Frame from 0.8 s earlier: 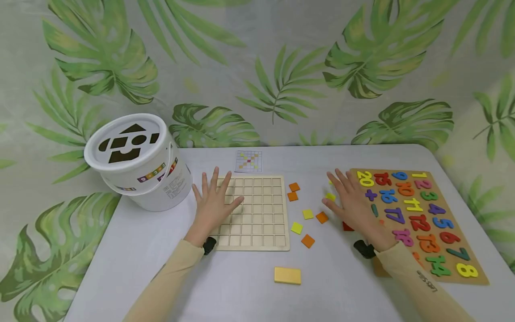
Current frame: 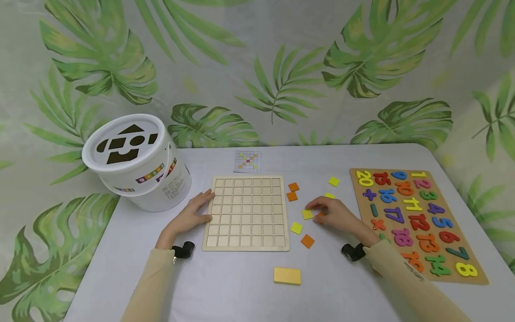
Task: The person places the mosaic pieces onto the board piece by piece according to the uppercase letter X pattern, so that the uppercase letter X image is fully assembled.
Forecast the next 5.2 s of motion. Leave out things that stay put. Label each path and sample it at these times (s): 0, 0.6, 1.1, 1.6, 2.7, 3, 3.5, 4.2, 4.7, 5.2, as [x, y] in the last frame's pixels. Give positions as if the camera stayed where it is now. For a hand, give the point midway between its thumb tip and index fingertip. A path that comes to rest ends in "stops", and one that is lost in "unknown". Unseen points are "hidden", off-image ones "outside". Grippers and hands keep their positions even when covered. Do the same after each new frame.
yellow square mosaic tile: [307, 214] [305, 211] [267, 191] [234, 189] [228, 190] stops
orange square mosaic tile: [294, 187] [294, 187] [294, 187] [294, 187] [294, 187] [294, 187] [295, 187] [275, 188] [267, 190] [267, 189]
right hand: [313, 213] [308, 210] [273, 192] [240, 189] [249, 183] [284, 180] [299, 188] [279, 189] [270, 190] [300, 184]

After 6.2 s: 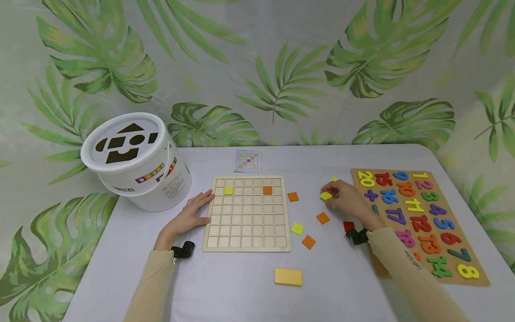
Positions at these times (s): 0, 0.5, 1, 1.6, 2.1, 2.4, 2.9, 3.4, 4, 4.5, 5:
yellow square mosaic tile: [326, 195] [277, 190] [239, 197] stops
orange square mosaic tile: [293, 197] [293, 197] [293, 197] [293, 197] [293, 197] [293, 197] [294, 195] [266, 197] [258, 199] stops
right hand: [326, 196] [279, 191] [243, 197] [246, 196] [295, 189] [298, 195] [298, 195] [272, 197] [264, 198] [301, 193] [343, 215]

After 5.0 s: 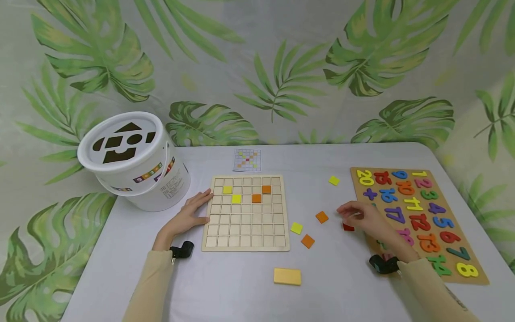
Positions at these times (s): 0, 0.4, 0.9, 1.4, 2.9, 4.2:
red square mosaic tile: [348, 226] [348, 225] [337, 220] [324, 228] [260, 205] [246, 209]
right hand: [342, 214] [346, 224] [336, 220] [321, 213] [264, 205] [295, 199]

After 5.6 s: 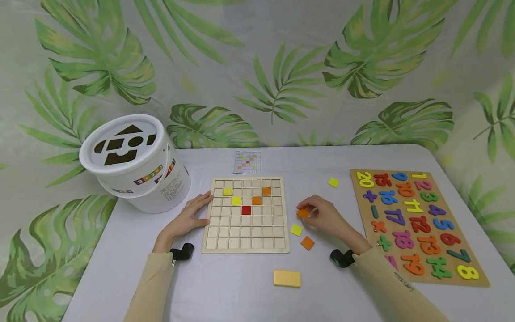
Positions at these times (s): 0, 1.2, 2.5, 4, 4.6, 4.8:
orange square mosaic tile: [303, 213] [235, 220] stops
yellow square mosaic tile: [296, 230] [296, 230] [296, 230] [256, 220] stops
right hand: [303, 213] [240, 220] [299, 228] [262, 219] [299, 226] [309, 235]

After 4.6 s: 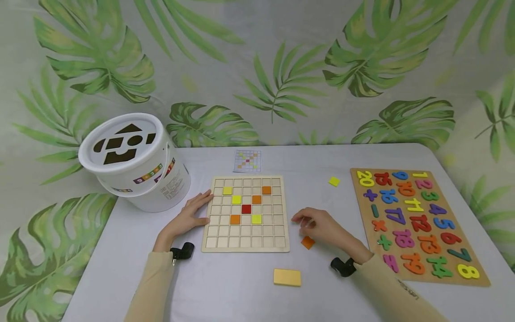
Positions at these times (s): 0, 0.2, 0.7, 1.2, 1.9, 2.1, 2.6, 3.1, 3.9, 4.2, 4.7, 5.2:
orange square mosaic tile: [307, 242] [307, 242] [307, 239] [282, 228] [227, 230] stops
yellow square mosaic tile: [334, 182] [334, 182] [334, 182] [334, 182] [334, 182] [334, 182] [334, 182] [333, 182] [331, 182] [327, 181] [282, 207] [267, 231]
right hand: [299, 225] [308, 235] [308, 241] [284, 229] [231, 229] [228, 230] [238, 222] [316, 186] [330, 182] [327, 182] [284, 208] [271, 232]

